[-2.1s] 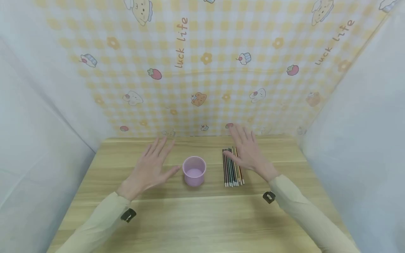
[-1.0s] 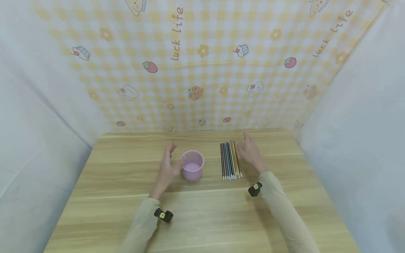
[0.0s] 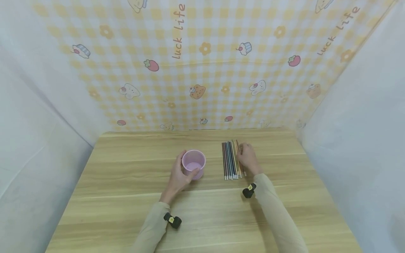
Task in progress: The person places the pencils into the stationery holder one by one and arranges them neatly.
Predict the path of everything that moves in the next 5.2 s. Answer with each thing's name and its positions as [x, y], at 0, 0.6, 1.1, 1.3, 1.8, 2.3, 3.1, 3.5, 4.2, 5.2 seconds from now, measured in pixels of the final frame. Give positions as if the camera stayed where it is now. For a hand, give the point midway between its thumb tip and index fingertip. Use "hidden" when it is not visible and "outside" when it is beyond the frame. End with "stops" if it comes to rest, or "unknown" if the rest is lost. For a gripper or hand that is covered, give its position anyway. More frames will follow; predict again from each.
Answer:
red pencil: [241, 158] [242, 157] [245, 148] [243, 141] [232, 131] [219, 127] [191, 142] [189, 150] [187, 154] [193, 153]
right hand: [238, 150] [238, 150] [241, 139] [241, 133] [231, 124] [219, 122] [190, 137] [186, 146] [186, 152] [208, 135]

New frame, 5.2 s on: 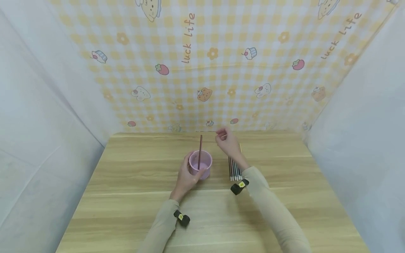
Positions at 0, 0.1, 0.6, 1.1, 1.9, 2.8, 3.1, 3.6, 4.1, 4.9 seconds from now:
yellow pencil: [242, 160] [242, 160] [242, 160] [242, 160] [242, 160] [243, 159] [245, 160] [246, 157] [246, 152] [235, 143]
right hand: [214, 135] [217, 134] [230, 132] [238, 134] [242, 149] [242, 151] [242, 153] [242, 148] [243, 141] [234, 132]

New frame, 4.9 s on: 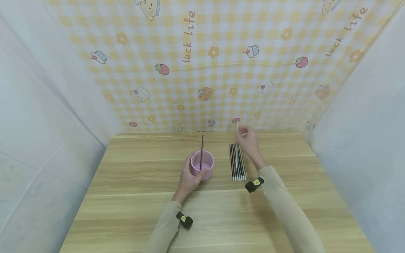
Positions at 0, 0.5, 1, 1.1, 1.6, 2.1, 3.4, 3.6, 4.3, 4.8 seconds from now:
yellow pencil: [237, 143] [223, 139] [213, 139] [210, 141] [206, 147] [201, 152] stops
right hand: [236, 132] [223, 125] [212, 127] [210, 129] [204, 138] [199, 145] [230, 140] [234, 140] [241, 146] [242, 149]

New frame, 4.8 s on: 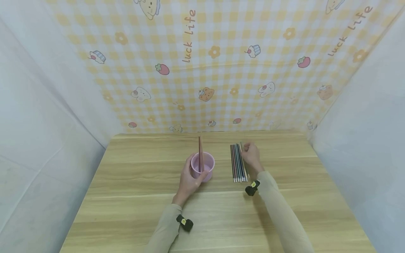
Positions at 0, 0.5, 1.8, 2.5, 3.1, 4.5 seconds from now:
gray-green pencil: [244, 162] [246, 161] [241, 149] [229, 138] [213, 137] [204, 155]
right hand: [243, 150] [243, 153] [240, 137] [231, 129] [214, 128] [207, 145]

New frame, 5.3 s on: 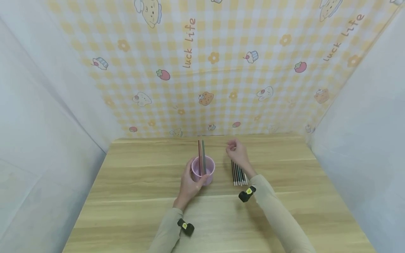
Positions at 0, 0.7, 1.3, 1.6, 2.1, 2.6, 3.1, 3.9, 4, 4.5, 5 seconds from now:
yellow pencil: [245, 173] [245, 173] [245, 173] [246, 166] [248, 165] [247, 157] [241, 153] [226, 145] [223, 145] [209, 149] [208, 151]
right hand: [226, 147] [239, 151] [241, 156] [242, 157] [243, 156] [243, 147] [239, 142] [228, 133] [224, 132] [208, 139] [206, 146]

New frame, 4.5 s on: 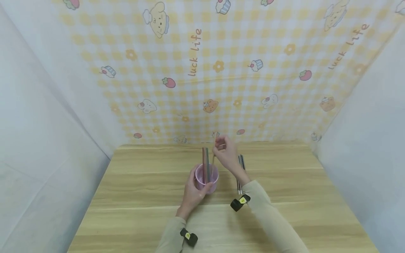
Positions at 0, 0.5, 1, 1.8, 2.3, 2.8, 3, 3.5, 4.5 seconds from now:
yellow pencil: [214, 155] [213, 158] [211, 165] stops
right hand: [213, 145] [210, 152] [211, 157] [232, 150] [241, 154] [244, 160] [244, 162] [244, 165] [247, 166]

